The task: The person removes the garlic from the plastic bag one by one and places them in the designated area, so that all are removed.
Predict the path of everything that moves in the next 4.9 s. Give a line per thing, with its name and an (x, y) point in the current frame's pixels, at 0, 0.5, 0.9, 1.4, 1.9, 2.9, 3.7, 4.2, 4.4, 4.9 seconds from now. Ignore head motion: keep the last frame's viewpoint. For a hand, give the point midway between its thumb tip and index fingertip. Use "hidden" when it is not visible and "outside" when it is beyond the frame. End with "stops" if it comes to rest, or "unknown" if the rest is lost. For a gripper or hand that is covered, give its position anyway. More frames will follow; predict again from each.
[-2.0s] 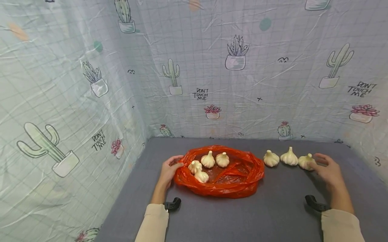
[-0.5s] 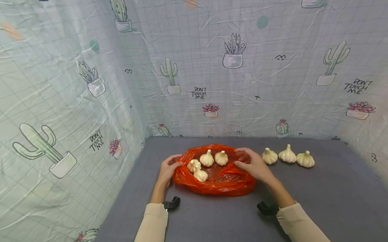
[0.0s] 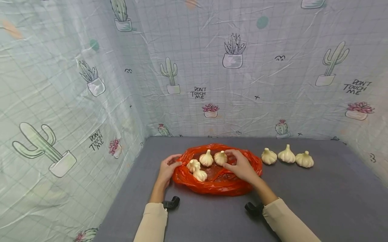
white garlic bulb: (221, 158) (220, 158) (220, 158) (220, 158) (220, 159) (229, 161) (242, 163) (253, 163) (257, 163) (263, 162)
right hand: (223, 159) (219, 157) (218, 158) (218, 159) (218, 159) (226, 162) (240, 164) (252, 163) (255, 164) (261, 161)

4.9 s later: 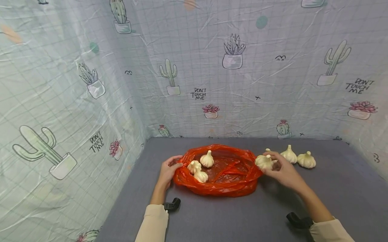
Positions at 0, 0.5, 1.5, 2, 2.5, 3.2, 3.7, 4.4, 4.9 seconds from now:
white garlic bulb: (264, 163) (270, 160) (273, 165) (274, 166) stops
right hand: (262, 162) (268, 160) (272, 165) (272, 167) (273, 167) (273, 167) (275, 162) (239, 162) (217, 164)

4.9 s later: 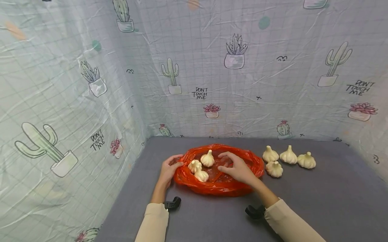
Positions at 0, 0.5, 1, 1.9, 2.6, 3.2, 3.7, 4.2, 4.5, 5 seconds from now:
white garlic bulb: (207, 159) (207, 159) (207, 159) (207, 159) (207, 160) (211, 161) (216, 162) (226, 164) (231, 164) (244, 163)
right hand: (218, 163) (210, 158) (208, 158) (205, 160) (206, 161) (209, 162) (216, 163) (225, 165) (231, 165) (245, 165)

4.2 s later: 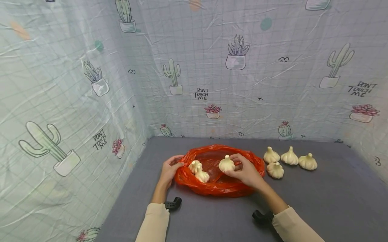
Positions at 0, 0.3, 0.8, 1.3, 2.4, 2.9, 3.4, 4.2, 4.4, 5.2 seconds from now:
white garlic bulb: (227, 165) (232, 165) (245, 164) (265, 164) (295, 162) (294, 167) (293, 170) stops
right hand: (226, 166) (232, 166) (246, 166) (266, 164) (298, 162) (296, 166) (294, 170) (295, 170) (295, 170) (294, 160)

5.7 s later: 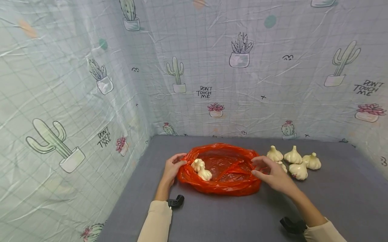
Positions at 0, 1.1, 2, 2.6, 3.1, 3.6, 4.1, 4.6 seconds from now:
white garlic bulb: (205, 174) (204, 174) (204, 174) (208, 173) (211, 170) (216, 168) (225, 167) (236, 167)
right hand: (251, 168) (206, 171) (203, 176) (205, 174) (210, 171) (215, 169) (224, 167) (235, 167)

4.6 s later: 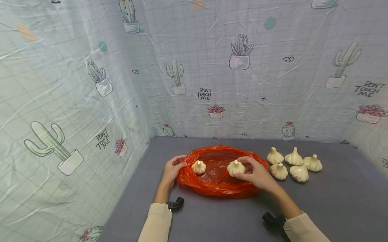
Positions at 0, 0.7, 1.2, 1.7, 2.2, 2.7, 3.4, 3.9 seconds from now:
white garlic bulb: (236, 169) (255, 169) (262, 164) (278, 158) (295, 155) (313, 154) (321, 161) (320, 167)
right hand: (235, 169) (255, 168) (263, 163) (280, 156) (298, 153) (316, 151) (324, 158) (322, 166)

